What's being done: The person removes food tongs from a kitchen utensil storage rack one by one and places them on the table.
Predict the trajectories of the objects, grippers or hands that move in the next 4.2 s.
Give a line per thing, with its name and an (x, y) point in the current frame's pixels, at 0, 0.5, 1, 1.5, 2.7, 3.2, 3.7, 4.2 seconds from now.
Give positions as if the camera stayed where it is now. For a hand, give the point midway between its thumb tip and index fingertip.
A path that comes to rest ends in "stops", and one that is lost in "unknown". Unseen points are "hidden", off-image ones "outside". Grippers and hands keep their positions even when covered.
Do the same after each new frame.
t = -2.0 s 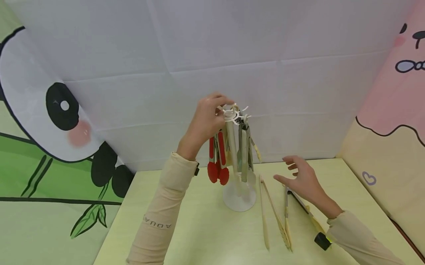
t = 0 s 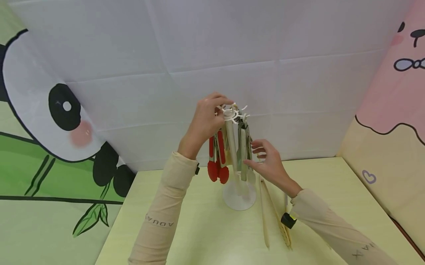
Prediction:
white-tipped steel tongs: (246, 154) (246, 154) (246, 155) (248, 156) (263, 160) (273, 161) (285, 161) (294, 163)
right hand: (241, 152) (238, 151) (239, 152) (241, 153) (256, 153) (266, 152) (277, 150) (286, 152)

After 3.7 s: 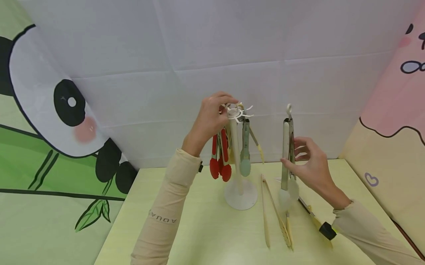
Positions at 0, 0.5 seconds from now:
white-tipped steel tongs: (288, 162) (297, 163)
right hand: (280, 151) (289, 152)

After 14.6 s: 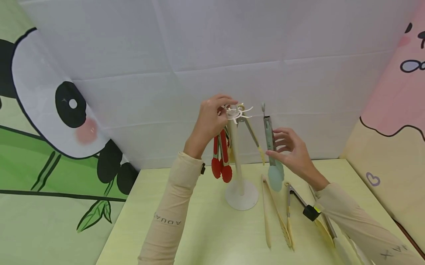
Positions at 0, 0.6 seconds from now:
mint green tongs: (272, 150) (281, 155)

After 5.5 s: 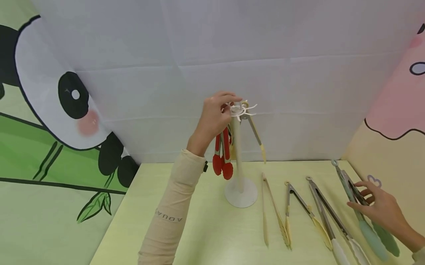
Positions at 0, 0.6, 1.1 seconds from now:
mint green tongs: (361, 208) (364, 216) (362, 223)
right hand: (341, 194) (345, 200) (344, 207)

